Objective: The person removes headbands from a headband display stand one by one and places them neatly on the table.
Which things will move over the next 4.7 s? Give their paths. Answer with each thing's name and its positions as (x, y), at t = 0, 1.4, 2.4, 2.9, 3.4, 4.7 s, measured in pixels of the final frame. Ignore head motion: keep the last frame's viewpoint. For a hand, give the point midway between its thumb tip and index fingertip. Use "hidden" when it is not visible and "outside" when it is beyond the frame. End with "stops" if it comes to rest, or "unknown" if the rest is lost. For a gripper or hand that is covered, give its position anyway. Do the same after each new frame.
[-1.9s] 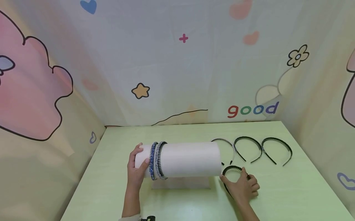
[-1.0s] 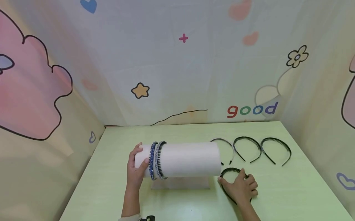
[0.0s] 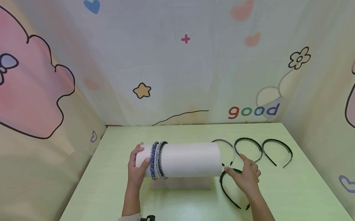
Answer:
silver rhinestone headband: (158, 160) (158, 160) (158, 160) (158, 160) (158, 160) (171, 159)
right hand: (232, 157) (208, 141) (177, 145) (165, 149) (162, 152) (172, 152)

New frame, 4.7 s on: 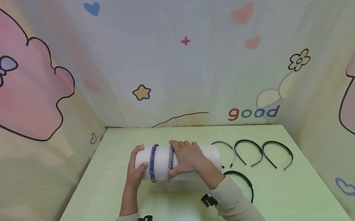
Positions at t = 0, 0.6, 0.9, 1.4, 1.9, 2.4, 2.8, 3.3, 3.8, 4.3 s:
silver rhinestone headband: (171, 161) (177, 161) (182, 160) (187, 160) (193, 159) (197, 159) (201, 159) (206, 159) (210, 158) (214, 158)
right hand: (172, 154) (177, 154) (180, 154) (185, 154) (189, 153) (193, 154) (195, 154) (200, 154) (204, 154) (208, 153)

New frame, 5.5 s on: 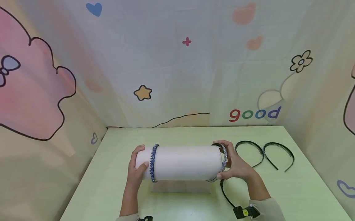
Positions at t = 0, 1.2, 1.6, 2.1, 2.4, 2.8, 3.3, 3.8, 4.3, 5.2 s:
silver rhinestone headband: (225, 160) (242, 169) (242, 173) (253, 175) (260, 174) (265, 169) (267, 170) (266, 171) (263, 174) (257, 177)
right hand: (217, 154) (234, 157) (243, 159) (253, 163) (261, 164) (267, 166) (270, 171) (267, 170) (261, 173) (257, 173)

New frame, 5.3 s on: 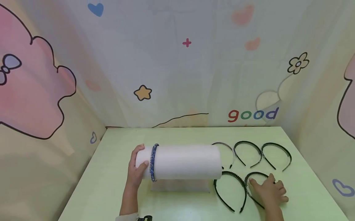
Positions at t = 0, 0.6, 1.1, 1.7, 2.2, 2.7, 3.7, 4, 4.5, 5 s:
right hand: (256, 171) (252, 156) (244, 148) (229, 144) (216, 142) (197, 143) (170, 143) (161, 145) (157, 152) (156, 156)

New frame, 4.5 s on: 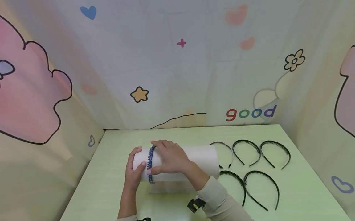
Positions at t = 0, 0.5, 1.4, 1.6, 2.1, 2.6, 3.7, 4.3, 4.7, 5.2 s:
blue rhinestone headband: (150, 163) (150, 163) (163, 163) (167, 163) (175, 163) (180, 162) (195, 162) (203, 161) (211, 160) (215, 160)
right hand: (154, 154) (153, 158) (164, 156) (168, 157) (175, 157) (179, 157) (192, 157) (199, 157) (207, 154) (210, 155)

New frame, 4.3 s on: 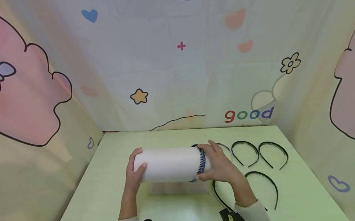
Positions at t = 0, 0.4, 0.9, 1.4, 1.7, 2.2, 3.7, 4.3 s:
blue rhinestone headband: (202, 162) (211, 161) (215, 161) (218, 160) (220, 161) (223, 161) (250, 165) (264, 168)
right hand: (199, 158) (206, 155) (210, 155) (213, 154) (215, 153) (217, 154) (246, 159) (259, 162)

